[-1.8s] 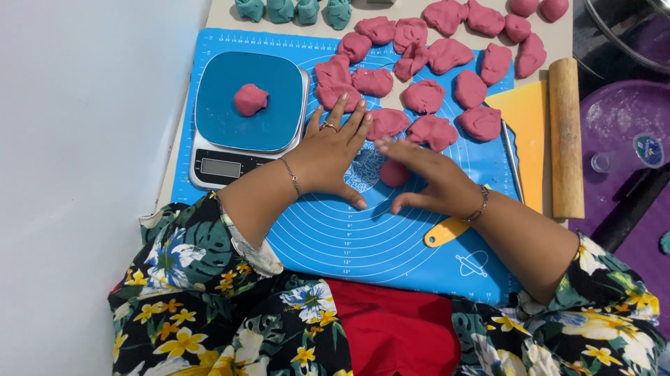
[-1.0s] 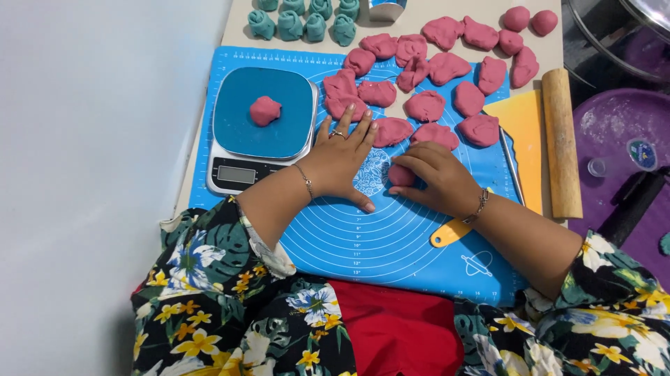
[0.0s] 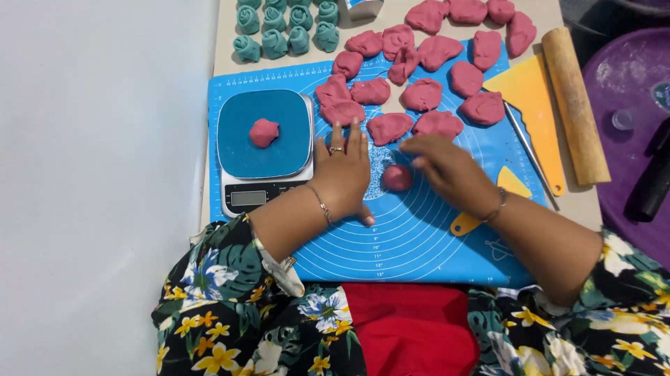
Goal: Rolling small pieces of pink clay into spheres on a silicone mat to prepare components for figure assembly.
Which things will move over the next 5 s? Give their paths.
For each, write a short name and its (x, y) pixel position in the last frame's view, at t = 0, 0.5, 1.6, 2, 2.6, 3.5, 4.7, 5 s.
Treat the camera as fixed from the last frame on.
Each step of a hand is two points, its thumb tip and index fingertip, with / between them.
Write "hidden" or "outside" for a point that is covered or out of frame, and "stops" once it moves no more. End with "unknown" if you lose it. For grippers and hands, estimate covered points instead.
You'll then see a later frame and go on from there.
pink clay ball: (396, 178) hidden (400, 176) (401, 174) (408, 182) (412, 180) (399, 178) (396, 178)
left hand: (374, 225)/(364, 137) (352, 220)/(348, 149) (355, 223)/(349, 149) stops
right hand: (410, 161)/(399, 145) (401, 195)/(385, 184) (395, 182)/(380, 160) (402, 182)/(388, 162) (413, 185)/(389, 172) (415, 194)/(399, 170) (394, 197)/(380, 174) (399, 190)/(386, 165)

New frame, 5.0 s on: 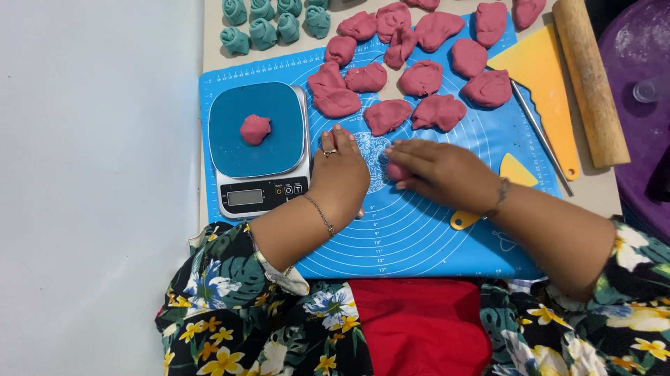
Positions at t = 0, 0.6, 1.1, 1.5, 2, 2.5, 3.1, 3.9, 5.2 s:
right hand: (400, 183)/(385, 157) (393, 199)/(372, 189) (401, 197)/(380, 186) (397, 195)/(375, 184) (425, 150)/(410, 135) (404, 176)/(390, 157) (396, 195)/(378, 179) (405, 182)/(391, 160) (415, 198)/(397, 192)

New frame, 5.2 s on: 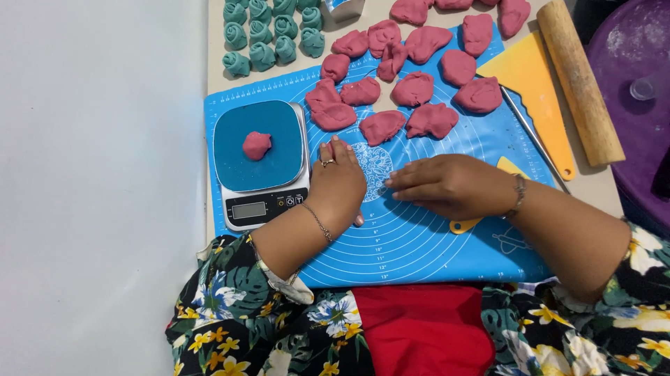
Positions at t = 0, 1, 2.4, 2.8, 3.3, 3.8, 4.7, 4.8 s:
pink clay ball: hidden hidden hidden hidden hidden (403, 193) (402, 178) (400, 180)
right hand: (411, 203)/(393, 197) (413, 205)/(394, 198) (406, 209)/(387, 201) (400, 215)/(381, 200) (403, 213)/(380, 199) (409, 208)/(384, 192) (405, 192)/(389, 173) (401, 193)/(385, 168)

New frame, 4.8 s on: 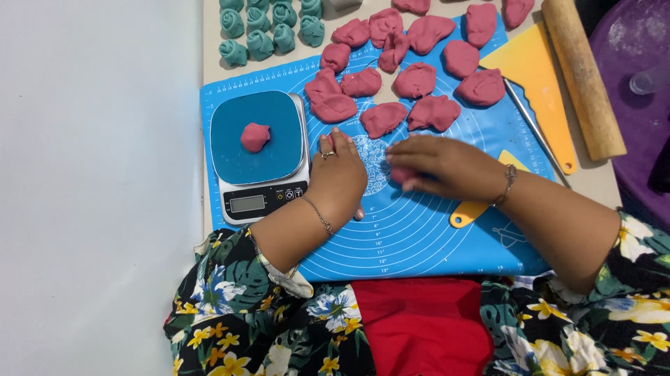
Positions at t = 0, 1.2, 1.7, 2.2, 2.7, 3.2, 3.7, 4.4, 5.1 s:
pink clay ball: (402, 173) outside outside outside stops
left hand: (356, 220)/(346, 142) (369, 208)/(355, 133) (372, 179)/(350, 140) (379, 175)/(355, 137) (375, 171)/(355, 137) (368, 161)/(353, 136) (427, 226)/(412, 180) (412, 184)/(383, 135) (411, 182)/(380, 132)
right hand: (401, 186)/(385, 162) outside outside unknown

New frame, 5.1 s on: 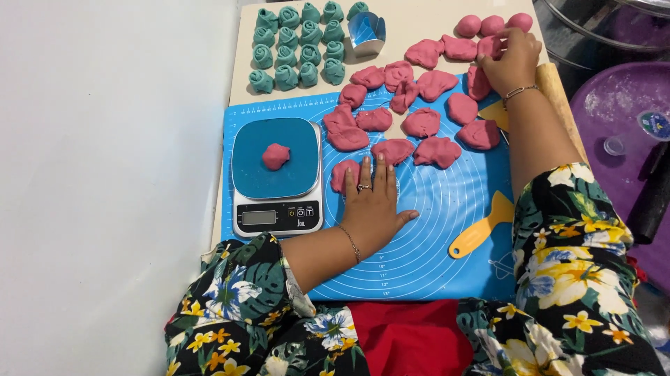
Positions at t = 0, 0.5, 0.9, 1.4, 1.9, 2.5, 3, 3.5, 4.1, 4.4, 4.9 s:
small pink clay lump: (489, 48) (470, 58) (419, 184) stops
oblong pink clay piece: (460, 48) (460, 48) (460, 48) (455, 45) (456, 48) (470, 163) stops
flat pink clay piece: (424, 53) (424, 53) (424, 53) (424, 53) (424, 53) (424, 53) (424, 53) (423, 52) (426, 52) (424, 52) (446, 48)
left hand: (417, 211)/(392, 163) (403, 198)/(391, 161) (391, 181)/(386, 157) (417, 207)/(408, 169) stops
right hand: (480, 52)/(497, 35) (482, 67)/(472, 53) (410, 151)/(404, 150) (470, 40)/(475, 48) (470, 42)/(474, 22) (470, 141)/(465, 146) (435, 46)/(438, 29) (431, 54)/(429, 45) (453, 43)/(450, 26) (435, 50)/(426, 46) (450, 58)/(452, 45)

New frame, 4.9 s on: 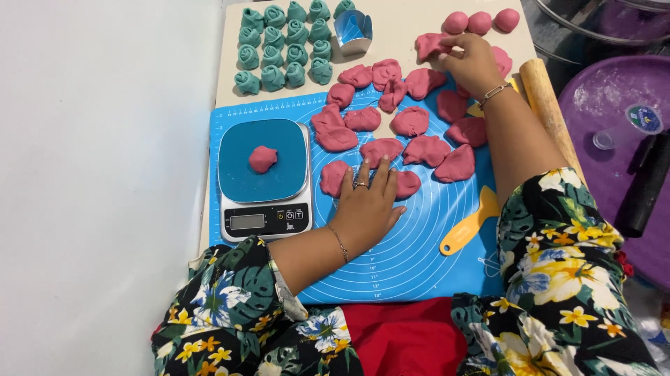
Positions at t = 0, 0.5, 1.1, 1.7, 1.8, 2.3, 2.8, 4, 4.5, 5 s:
small pink clay lump: (407, 184) (407, 184) (407, 184) (409, 183) (409, 181) (406, 194) (403, 202) (403, 195) (408, 183) (413, 189)
left hand: (404, 207)/(396, 170) (405, 207)/(396, 170) (404, 207)/(395, 170) (396, 204)/(401, 177) (395, 204)/(403, 178) (391, 200)/(401, 178) (397, 182)/(396, 187) (400, 197)/(398, 186) (397, 189)/(392, 186) (421, 203)/(417, 167)
right hand: (436, 56)/(438, 43) (441, 62)/(431, 63) (482, 33)/(462, 24) (492, 103)/(481, 84) (465, 154)/(456, 143) (407, 195)/(403, 175) (404, 216)/(396, 178) (413, 197)/(399, 185) (409, 194)/(409, 160) (417, 188)/(409, 180)

